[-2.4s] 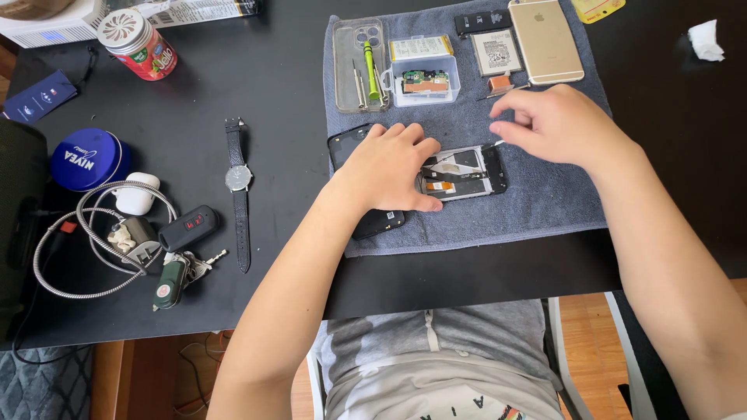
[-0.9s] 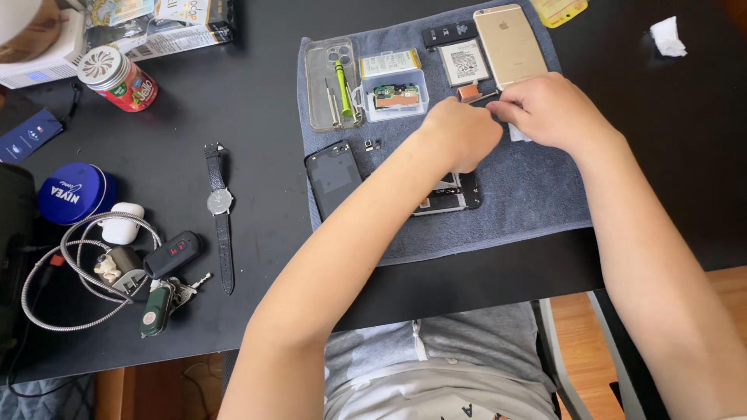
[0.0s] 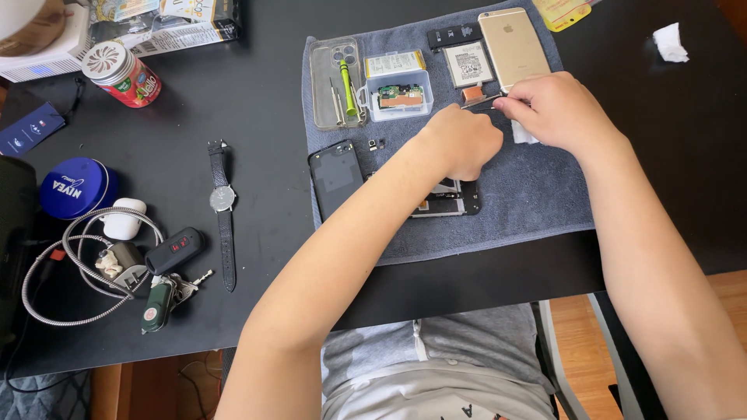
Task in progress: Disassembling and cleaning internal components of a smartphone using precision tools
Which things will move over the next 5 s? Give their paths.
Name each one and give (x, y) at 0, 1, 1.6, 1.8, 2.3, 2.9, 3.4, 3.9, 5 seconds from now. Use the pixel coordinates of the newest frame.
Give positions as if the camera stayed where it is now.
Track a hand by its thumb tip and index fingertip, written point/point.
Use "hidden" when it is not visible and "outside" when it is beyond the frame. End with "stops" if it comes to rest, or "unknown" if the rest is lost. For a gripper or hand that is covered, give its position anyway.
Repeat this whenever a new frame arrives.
opened smartphone chassis: (439, 198) (433, 202) (431, 204) (429, 206) (425, 207) stops
black phone back cover: (338, 182) (336, 183) (334, 184) (331, 186) (325, 192) stops
left hand: (474, 158)/(478, 152) (474, 175)/(472, 162) (468, 175)/(470, 167) (465, 175)/(466, 169) (463, 175)/(463, 171) (463, 184)/(462, 176) (463, 186)/(459, 177) (467, 185)/(464, 177) (464, 192)/(455, 176)

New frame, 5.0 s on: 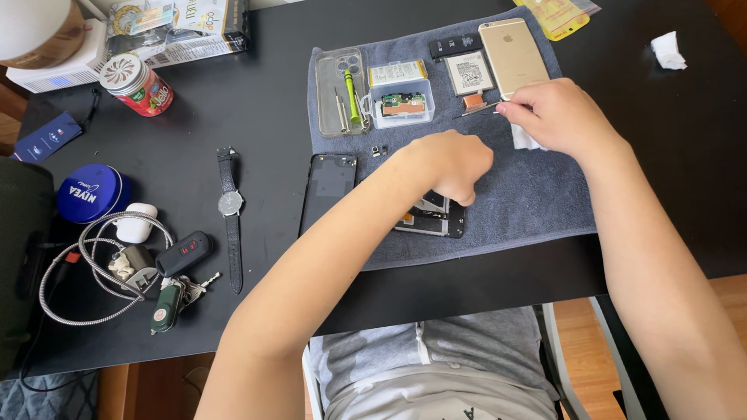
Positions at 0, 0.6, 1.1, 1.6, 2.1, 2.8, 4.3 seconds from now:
opened smartphone chassis: (420, 213) (420, 213) (420, 213) (419, 205) (429, 189) (424, 195) (422, 195)
thin silver precision screwdriver: (497, 111) (497, 114) (496, 112) (498, 104) (474, 144) (468, 151) (464, 132)
left hand: (466, 197)/(457, 181) (402, 111)/(392, 104) (388, 113)/(389, 108) (432, 229)/(433, 179) (447, 219)/(423, 176) (443, 220)/(430, 171) (446, 221)/(430, 175)
right hand: (502, 108)/(522, 129) (500, 110)/(526, 133) (502, 110)/(518, 127) (493, 108)/(492, 107) (484, 134)/(484, 141) (476, 141)/(481, 149) (459, 138)/(456, 107)

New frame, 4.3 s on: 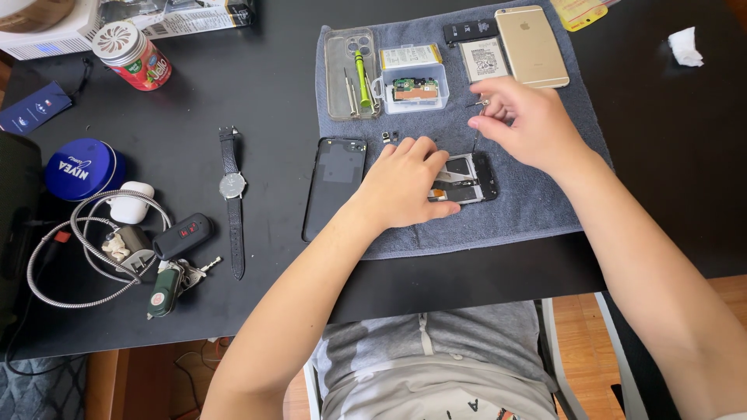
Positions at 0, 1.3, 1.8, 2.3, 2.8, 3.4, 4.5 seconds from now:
right hand: (475, 125)/(474, 93) (476, 126)/(486, 107) (480, 120)/(489, 107) (491, 117)/(482, 103) (477, 126)/(489, 106) (482, 115)/(494, 107) (476, 123)/(491, 109)

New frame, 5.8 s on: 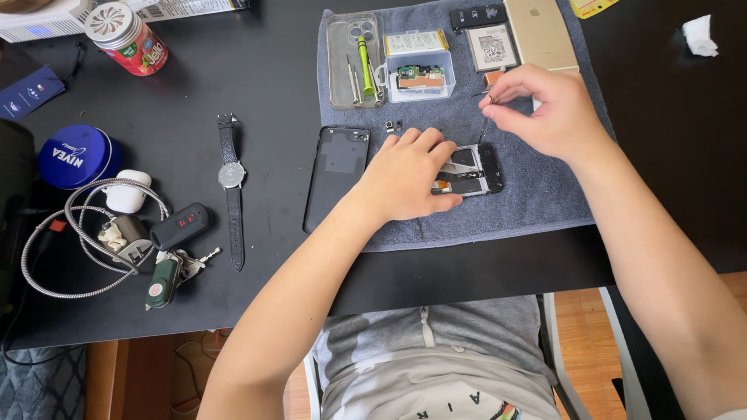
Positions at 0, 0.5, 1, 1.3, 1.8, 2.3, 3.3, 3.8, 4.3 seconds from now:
thin silver precision screwdriver: (487, 114) (487, 114) (487, 116) (486, 116) (487, 115) (486, 117) (500, 102) (510, 92) (511, 90)
left hand: (458, 201)/(450, 149) (458, 201)/(450, 149) (458, 200)/(451, 148) (458, 200)/(450, 148) (459, 201)/(451, 149) (456, 201)/(450, 150) (464, 151)/(454, 150) (471, 142)/(473, 143) (487, 139)/(481, 150)
right hand: (486, 110)/(492, 97) (487, 111)/(494, 98) (486, 112)/(498, 98) (489, 111)/(495, 98) (489, 112)/(491, 88) (485, 113)/(494, 93) (500, 95)/(504, 74) (509, 94)/(509, 73) (510, 93)/(509, 72)

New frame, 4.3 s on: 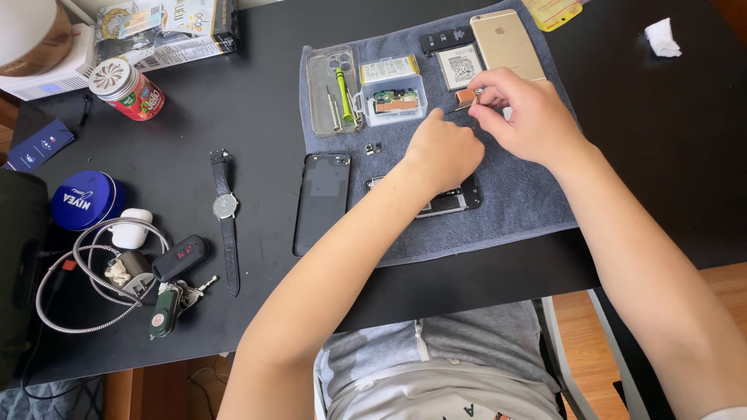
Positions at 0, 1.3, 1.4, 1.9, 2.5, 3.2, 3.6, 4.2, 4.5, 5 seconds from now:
opened smartphone chassis: (439, 199) (439, 199) (439, 199) (426, 188) (414, 162) stops
thin silver precision screwdriver: (476, 107) (474, 122) (472, 124) (468, 127) (464, 126) (465, 127) (463, 132) stops
left hand: (464, 153)/(461, 163) (370, 106)/(373, 111) (370, 123)/(376, 125) (444, 217)/(433, 160) (428, 183)/(415, 147) stops
right hand: (476, 110)/(472, 92) (472, 117)/(466, 101) (473, 118)/(467, 101) (469, 119)/(475, 102) (465, 130)/(470, 120) (466, 132)/(469, 124) (462, 137)/(466, 128) (462, 141)/(462, 125) (466, 135)/(461, 120) (463, 134)/(458, 122)

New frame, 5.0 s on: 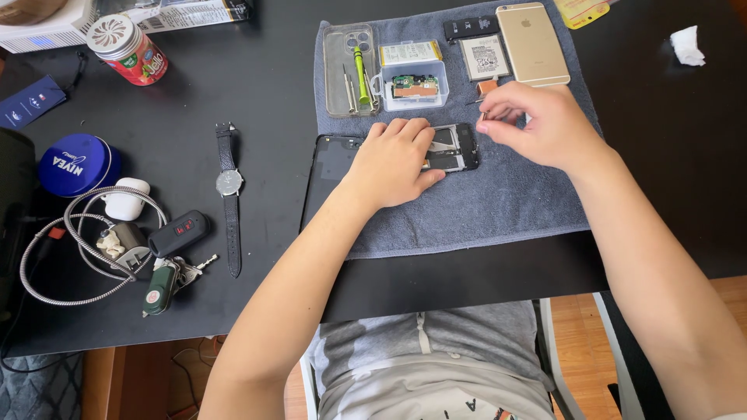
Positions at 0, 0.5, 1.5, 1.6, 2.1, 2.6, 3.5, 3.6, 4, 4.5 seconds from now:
thin silver precision screwdriver: (482, 119) (486, 119) (489, 130) (489, 132) (490, 135) (488, 131) (486, 129) (486, 134) (487, 133) (492, 128)
left hand: (440, 174)/(431, 136) (441, 175)/(430, 136) (440, 174)/(431, 136) (440, 175)/(431, 136) (439, 174)/(430, 136) (440, 175)/(430, 136) (440, 175)/(430, 136) (440, 174)/(430, 136) (439, 174)/(430, 137) (456, 165)/(453, 150)
right hand: (485, 126)/(483, 113) (487, 123)/(488, 115) (484, 130)/(473, 127) (486, 140)/(478, 132) (486, 138)/(477, 132) (483, 130)/(478, 130) (485, 130)/(476, 129) (486, 136)/(476, 131) (487, 137)/(474, 132) (505, 123)/(488, 112)

